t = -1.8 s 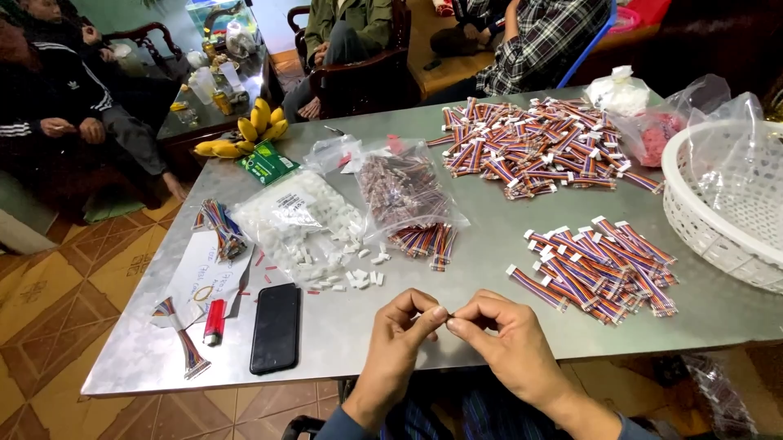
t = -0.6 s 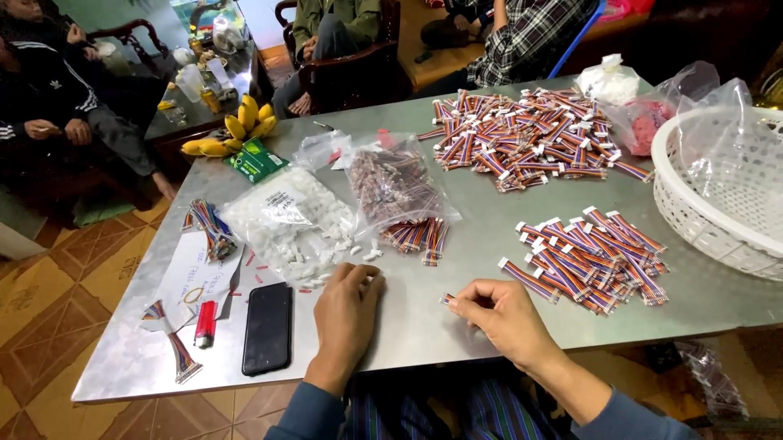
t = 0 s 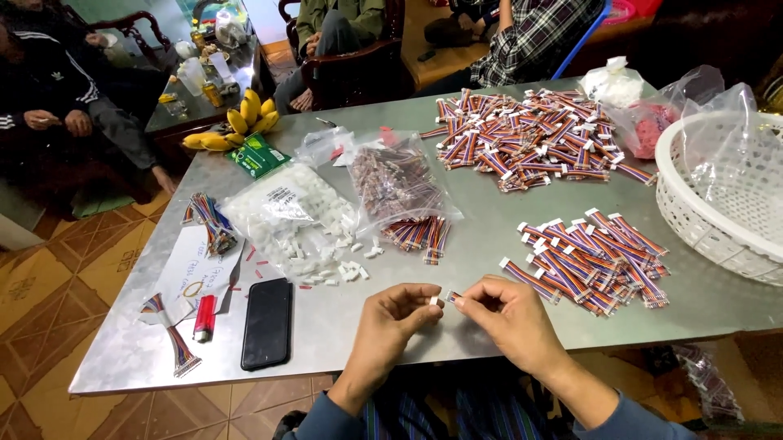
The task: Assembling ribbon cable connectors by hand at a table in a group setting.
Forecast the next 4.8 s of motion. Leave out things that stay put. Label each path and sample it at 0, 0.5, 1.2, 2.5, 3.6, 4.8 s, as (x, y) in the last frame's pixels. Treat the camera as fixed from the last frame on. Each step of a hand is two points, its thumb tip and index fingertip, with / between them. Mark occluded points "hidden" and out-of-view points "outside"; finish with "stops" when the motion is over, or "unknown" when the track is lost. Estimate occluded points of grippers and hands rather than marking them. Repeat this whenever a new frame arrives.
small white plastic connector: (436, 302) (441, 296) (440, 298) (446, 306) (445, 307) (450, 312)
left hand: (439, 307)/(441, 292) (434, 297)/(435, 297) (436, 297)/(442, 288) (444, 306)/(450, 299) (442, 307)/(448, 300) (447, 312)/(455, 303)
right hand: (456, 301)/(461, 316) (453, 301)/(451, 309) (451, 304)/(448, 317) (455, 310)/(462, 323) (456, 308)/(457, 321) (464, 324)/(468, 330)

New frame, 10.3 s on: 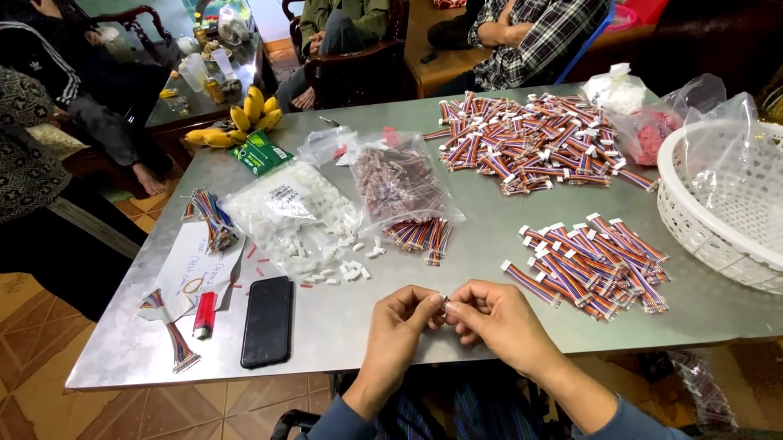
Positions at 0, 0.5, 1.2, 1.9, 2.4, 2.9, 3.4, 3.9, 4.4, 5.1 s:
multicolored ribbon cable: (449, 307) (446, 306) (445, 307) (460, 292) (464, 291) (465, 293) (496, 274) (524, 264) stops
small white plastic connector: (444, 299) (444, 297) (447, 290) (451, 284) (455, 284) (457, 286) (481, 271) (521, 244) stops
multicolored ribbon cable: hidden hidden hidden hidden hidden hidden (450, 275) (446, 273) (453, 296) (453, 292)
left hand: (442, 296)/(446, 307) (442, 295)/(446, 312) (441, 294)/(444, 310) (431, 271)/(432, 276) (415, 248)/(416, 247) (408, 235)/(409, 242) (417, 277)/(419, 260) (406, 282)/(409, 248) (452, 321)/(433, 303) (476, 330)/(447, 307)
right hand: (447, 306)/(447, 316) (447, 303)/(445, 316) (444, 308)/(443, 318) (455, 293)/(461, 309) (460, 293)/(466, 309) (463, 296)/(476, 314) (494, 278)/(492, 281) (441, 310)/(439, 273) (444, 316)/(447, 327) (449, 295)/(451, 305)

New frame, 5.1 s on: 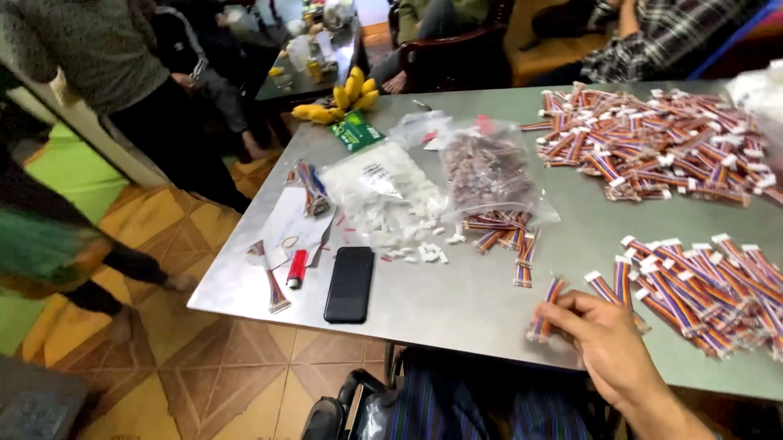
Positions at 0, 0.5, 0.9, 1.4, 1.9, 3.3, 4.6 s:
multicolored ribbon cable: (547, 308) (558, 322) (553, 316) (547, 323) (558, 339) (526, 322) (543, 321)
right hand: (543, 310)/(543, 321) (556, 323)/(562, 339) (542, 321)/(554, 339) (537, 330)/(551, 346) (547, 322)/(560, 343) (525, 326)/(523, 345) (548, 325)/(548, 338)

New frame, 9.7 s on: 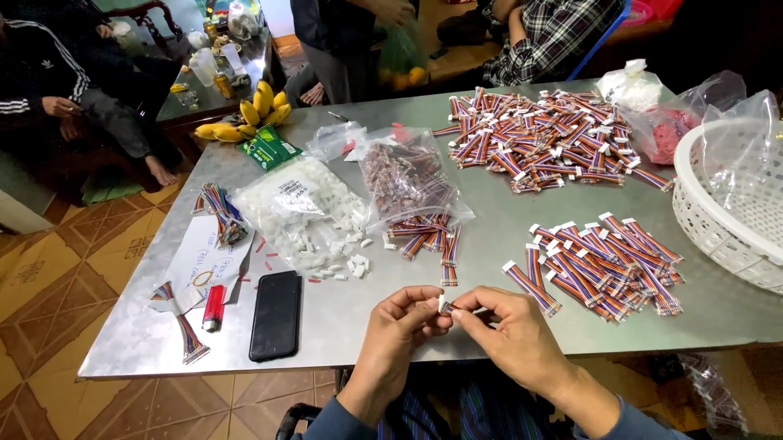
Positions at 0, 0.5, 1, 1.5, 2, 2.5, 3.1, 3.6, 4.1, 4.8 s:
multicolored ribbon cable: (450, 309) (452, 309) (458, 312) (464, 318) (460, 318) (459, 313) stops
small white plastic connector: (442, 303) (443, 305) (448, 309) (455, 315) (451, 314) (450, 311) stops
left hand: (438, 301)/(441, 294) (439, 302)/(443, 295) (446, 305)/(450, 301) (450, 315)/(454, 308) (450, 311)/(451, 309) (448, 308)/(450, 306) (448, 308)/(450, 307) (449, 309)/(451, 306) (449, 311)/(453, 310) (445, 306)/(450, 304)
right hand: (457, 313)/(452, 323) (459, 313)/(455, 324) (460, 314)/(466, 332) (463, 321)/(471, 336) (457, 321)/(463, 333) (459, 313)/(461, 325) (453, 314)/(459, 326) (454, 321)/(461, 331) (454, 319)/(455, 327) (454, 314)/(454, 319)

